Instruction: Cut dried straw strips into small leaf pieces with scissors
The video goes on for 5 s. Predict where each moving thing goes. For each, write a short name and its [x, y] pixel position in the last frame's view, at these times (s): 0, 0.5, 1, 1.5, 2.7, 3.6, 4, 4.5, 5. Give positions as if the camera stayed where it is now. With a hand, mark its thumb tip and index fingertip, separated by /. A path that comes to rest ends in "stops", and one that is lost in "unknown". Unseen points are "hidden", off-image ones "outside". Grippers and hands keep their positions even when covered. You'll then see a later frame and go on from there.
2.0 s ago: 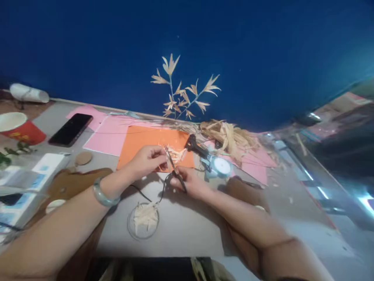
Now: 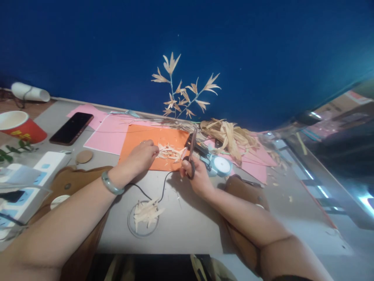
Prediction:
black-handled scissors: [191, 155] [190, 155] [191, 156] [195, 158] [189, 159] [177, 167] [177, 166] [176, 166] [196, 158]
dried straw strip: hidden hidden [163, 152] [173, 165] [172, 165] [171, 161] [171, 161] [171, 161] [173, 163]
left hand: [155, 153]/[156, 158] [157, 155]/[156, 161] [159, 156]/[161, 159] [173, 167]/[169, 169] [175, 161]/[170, 163] [173, 157]/[168, 157] [172, 158]/[167, 157] [172, 157]/[167, 157] [169, 165]/[170, 164]
right hand: [182, 159]/[185, 168] [182, 159]/[185, 167] [180, 160]/[185, 167] [177, 166]/[186, 161] [180, 166]/[180, 165] [171, 176]/[178, 176] [170, 177]/[180, 177] [170, 175]/[182, 177] [177, 167]/[184, 163]

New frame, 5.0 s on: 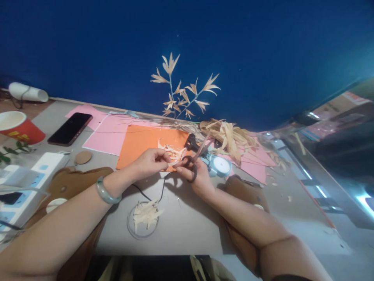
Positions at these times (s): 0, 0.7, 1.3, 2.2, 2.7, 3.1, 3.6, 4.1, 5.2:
black-handled scissors: [195, 158] [196, 159] [174, 169] stops
dried straw strip: [172, 164] [173, 161] [164, 148] [164, 147] [164, 147] [163, 146] [163, 146] [170, 157] [170, 157]
left hand: [168, 166]/[170, 165] [175, 164]/[171, 165] [168, 151]/[163, 152] [168, 150]/[161, 152] [168, 150]/[162, 152] [168, 149]/[161, 151] [168, 148]/[161, 151] [173, 155]/[170, 162] [173, 155]/[168, 161]
right hand: [176, 167]/[183, 163] [175, 168]/[184, 165] [168, 182]/[175, 179] [167, 179]/[177, 179] [168, 178]/[175, 180] [169, 177]/[175, 180] [169, 175]/[177, 178] [171, 181]/[177, 178] [169, 177]/[180, 179]

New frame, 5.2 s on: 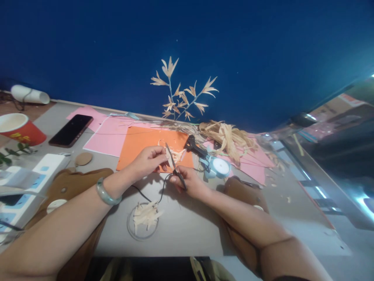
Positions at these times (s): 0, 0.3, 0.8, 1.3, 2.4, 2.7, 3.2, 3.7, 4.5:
black-handled scissors: [175, 168] [180, 164] [194, 160] [193, 161] [173, 170] [173, 169] [173, 169] [178, 165] [188, 159]
dried straw strip: [169, 158] [168, 158] [173, 167] [173, 166] [163, 149] [163, 149] [163, 149] [162, 148] [150, 228]
left hand: [172, 156]/[168, 162] [171, 162]/[167, 161] [168, 167]/[168, 166] [176, 165]/[172, 167] [167, 152]/[162, 153] [167, 151]/[161, 152] [167, 150]/[161, 152] [165, 150]/[160, 152] [158, 159]/[158, 157]
right hand: [169, 177]/[179, 180] [171, 173]/[181, 174] [175, 169]/[184, 165] [174, 172]/[182, 168] [167, 181]/[175, 180] [167, 182]/[175, 180] [167, 179]/[176, 180] [170, 173]/[180, 176] [180, 162]/[183, 170]

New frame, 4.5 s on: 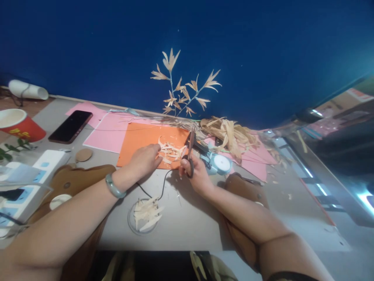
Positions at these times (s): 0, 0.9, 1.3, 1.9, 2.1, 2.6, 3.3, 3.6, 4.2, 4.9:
black-handled scissors: [189, 155] [195, 153] [196, 153] [196, 156] [195, 156] [177, 164] [174, 166] stops
dried straw strip: [161, 155] [178, 165] [179, 164] [175, 158] [175, 163] [170, 157] [169, 158] [169, 158] [168, 157] [165, 148]
left hand: [158, 155]/[159, 153] [171, 157]/[173, 159] [172, 159]/[175, 160] [174, 157]/[173, 161] [178, 162]/[174, 164] [172, 151]/[168, 155] [170, 151]/[166, 155] [169, 151]/[166, 155] [170, 149]/[165, 154] [165, 141]/[161, 145]
right hand: [180, 158]/[184, 166] [179, 160]/[183, 164] [179, 164]/[182, 165] [177, 164]/[185, 162] [176, 164]/[185, 162] [171, 175]/[177, 173] [168, 177]/[178, 176] [169, 176]/[179, 176] [168, 174]/[179, 176] [168, 178]/[176, 176]

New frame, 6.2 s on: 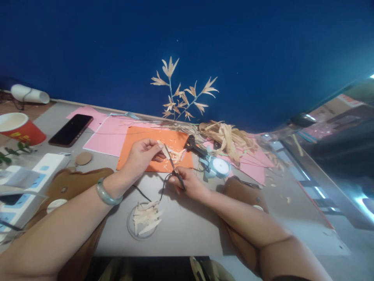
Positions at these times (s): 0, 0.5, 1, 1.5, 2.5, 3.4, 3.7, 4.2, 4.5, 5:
black-handled scissors: [174, 169] [175, 168] [174, 169] [174, 169] [178, 164] [192, 161] [175, 169] stops
dried straw strip: [164, 150] [164, 151] [168, 158] [167, 160] [165, 159] [171, 163] [164, 150] stops
left hand: [165, 144]/[161, 147] [166, 146]/[161, 149] [169, 152]/[164, 153] [168, 156]/[166, 157] [167, 158]/[164, 157] [175, 163]/[170, 164] [170, 151]/[163, 155] stops
right hand: [168, 178]/[177, 181] [169, 178]/[177, 178] [167, 179]/[177, 177] [168, 179]/[178, 178] [170, 173]/[180, 175] [174, 170]/[182, 167] [169, 182]/[177, 176] [168, 183]/[176, 179] [168, 182]/[177, 179] [167, 178]/[178, 179]

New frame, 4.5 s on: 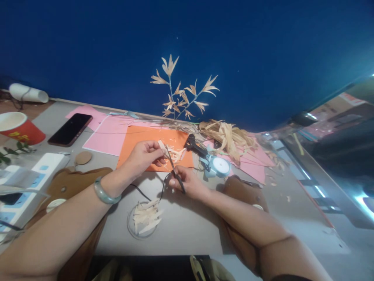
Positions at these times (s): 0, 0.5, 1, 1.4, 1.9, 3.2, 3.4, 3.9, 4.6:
dried straw strip: [164, 149] [163, 149] [169, 158] [169, 161] [168, 161] [167, 152] [169, 155] stops
left hand: [169, 151]/[163, 154] [168, 150]/[161, 154] [170, 155]/[168, 161] [167, 159]/[167, 163] [166, 160]/[166, 165] [172, 155]/[166, 155] [172, 155]/[167, 158] [172, 157]/[168, 161] [171, 156]/[167, 161]
right hand: [168, 181]/[177, 179] [167, 177]/[178, 179] [171, 180]/[176, 179] [169, 180]/[177, 178] [168, 180]/[178, 180] [171, 174]/[176, 174] [170, 176]/[176, 176] stops

